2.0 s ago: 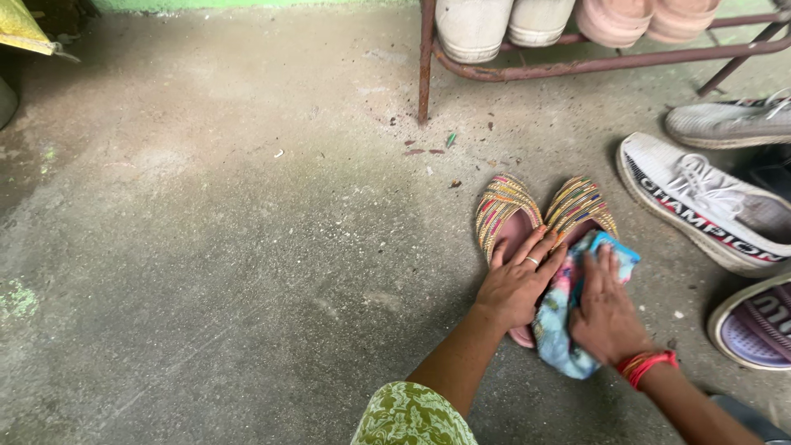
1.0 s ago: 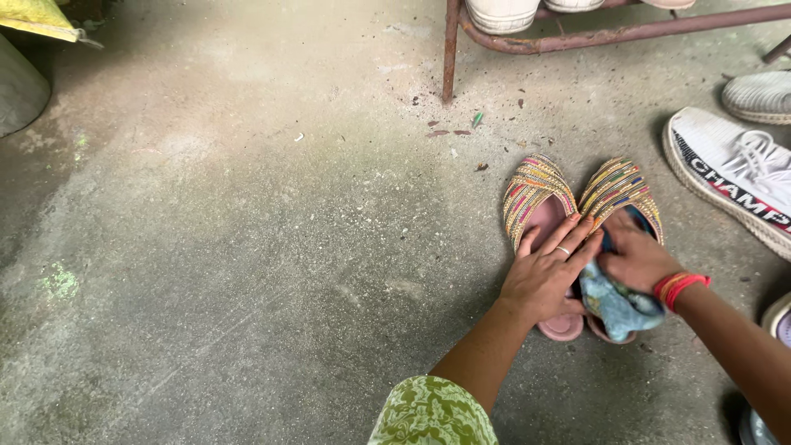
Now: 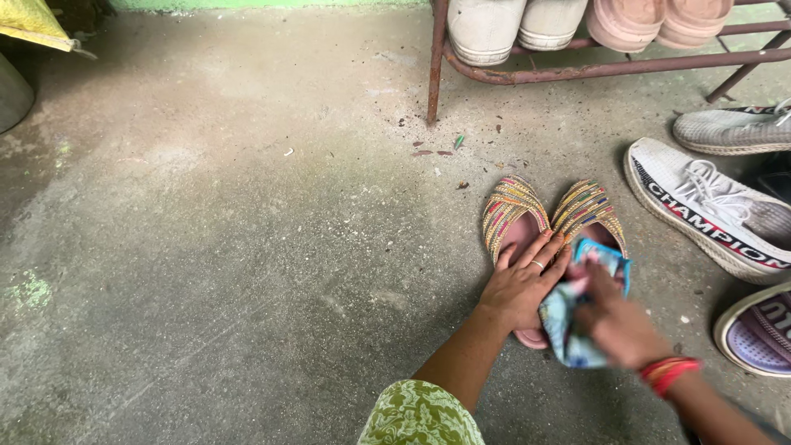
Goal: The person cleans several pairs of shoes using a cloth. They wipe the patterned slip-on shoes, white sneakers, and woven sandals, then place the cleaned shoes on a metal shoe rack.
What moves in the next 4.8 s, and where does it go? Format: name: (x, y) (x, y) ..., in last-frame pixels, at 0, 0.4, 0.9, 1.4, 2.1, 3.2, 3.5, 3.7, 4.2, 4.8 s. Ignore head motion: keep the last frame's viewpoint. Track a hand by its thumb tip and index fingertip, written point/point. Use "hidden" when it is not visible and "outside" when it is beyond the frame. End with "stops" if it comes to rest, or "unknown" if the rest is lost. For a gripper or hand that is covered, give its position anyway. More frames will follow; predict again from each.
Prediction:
blue patterned cloth: (575, 309) (579, 317) (577, 310) (588, 295) (600, 314) (590, 349) (592, 353) (592, 352) (594, 353) (609, 352)
pink sandal with multicolored woven toe: (591, 237) (589, 229) (588, 230) (586, 236) (589, 243) (585, 254) (583, 256) (585, 257) (586, 255) (591, 254)
left hand: (542, 337)/(567, 249) (567, 336)/(569, 240) (572, 336)/(561, 243) (571, 336)/(564, 242) (568, 342)/(562, 246) (561, 350)/(565, 260) (557, 349)/(563, 270) (557, 347)/(562, 271) (558, 344)/(565, 268) (582, 298)/(569, 252)
right hand: (588, 305)/(592, 257) (556, 277)/(586, 227) (554, 265)/(578, 223) (587, 280)/(570, 234) (602, 304)/(579, 285) (586, 333)/(579, 306) (586, 332)/(580, 313) (588, 333)/(581, 314) (589, 331)/(583, 312) (603, 319)/(592, 303)

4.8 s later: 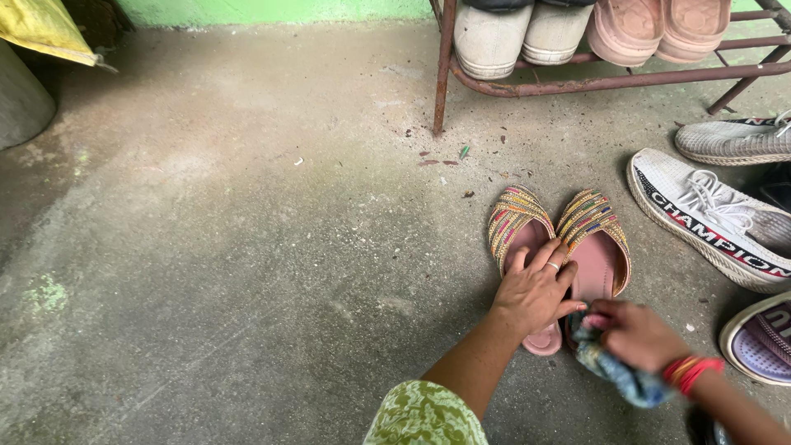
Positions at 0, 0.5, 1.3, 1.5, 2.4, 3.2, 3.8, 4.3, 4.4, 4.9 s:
blue patterned cloth: (612, 363) (585, 230) (588, 258) (608, 253) (605, 273) (596, 279) (583, 245) (616, 267) (617, 254) (584, 268)
pink sandal with multicolored woven toe: (593, 265) (586, 300) (581, 313) (585, 312) (583, 323) (579, 320) (584, 321) (587, 327) (588, 324) (584, 337)
left hand: (585, 308)/(571, 263) (585, 289)/(567, 259) (573, 302)/(557, 281) (578, 308)/(561, 289) (576, 310)/(565, 276) (577, 305)/(569, 274) (566, 298)/(564, 268) (581, 301)/(556, 269) (582, 305)/(555, 272) (579, 316)/(561, 266)
right hand: (606, 331)/(594, 314) (593, 248)/(576, 212) (591, 269)/(571, 238) (622, 243)/(609, 219) (600, 265)/(602, 247) (598, 281)/(596, 259) (586, 267)/(588, 228) (619, 268)/(617, 254) (620, 258)/(625, 232) (589, 294)/(587, 262)

